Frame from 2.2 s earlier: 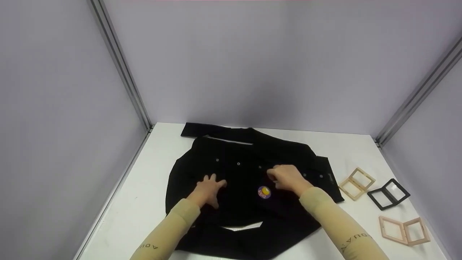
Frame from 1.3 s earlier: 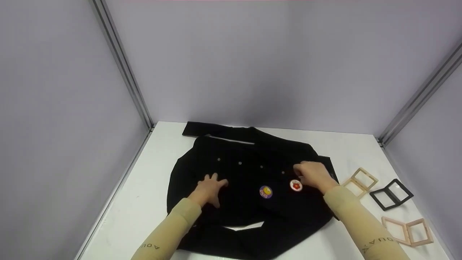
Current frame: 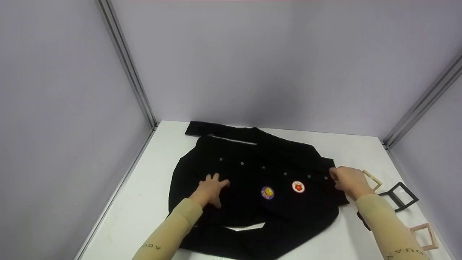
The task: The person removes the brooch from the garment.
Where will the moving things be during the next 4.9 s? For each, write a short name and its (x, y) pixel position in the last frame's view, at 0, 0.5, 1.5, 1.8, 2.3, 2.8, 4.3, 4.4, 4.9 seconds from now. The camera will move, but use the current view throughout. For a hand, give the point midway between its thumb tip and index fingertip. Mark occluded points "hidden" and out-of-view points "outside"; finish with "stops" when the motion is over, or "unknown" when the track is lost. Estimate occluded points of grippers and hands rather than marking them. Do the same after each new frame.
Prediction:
right hand: (336, 183) (341, 186) (355, 186) (356, 186) (355, 186) (354, 189) (351, 191) (351, 192) (346, 190)

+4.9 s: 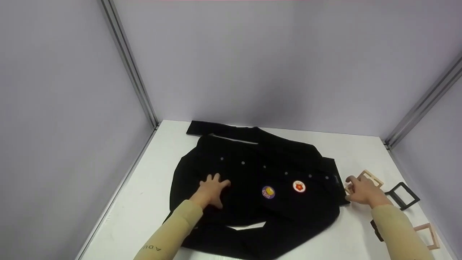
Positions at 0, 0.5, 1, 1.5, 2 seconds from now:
right hand: (347, 189) (347, 188) (342, 185) (333, 179) (325, 174)

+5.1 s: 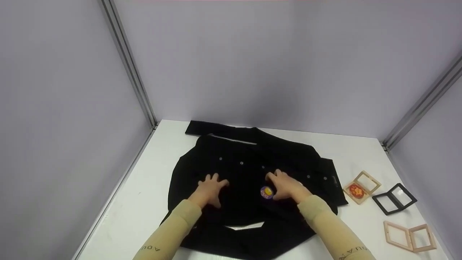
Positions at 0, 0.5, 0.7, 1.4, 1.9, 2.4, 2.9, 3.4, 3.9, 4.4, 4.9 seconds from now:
left hand: (222, 196) (222, 196) (222, 196) (222, 196) (222, 196) (222, 196) (222, 196) (222, 196) (222, 196) (236, 189) (244, 187)

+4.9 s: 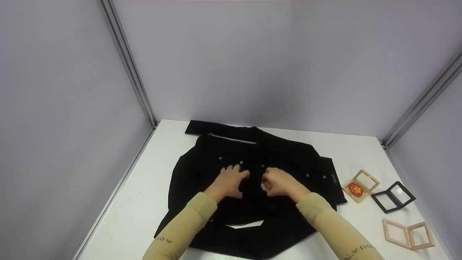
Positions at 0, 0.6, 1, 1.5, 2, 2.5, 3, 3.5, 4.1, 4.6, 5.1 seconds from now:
left hand: (244, 186) (251, 187) (254, 188) (256, 188) (257, 187) (257, 187) (257, 188) (258, 186) (258, 184) (260, 184) (261, 181)

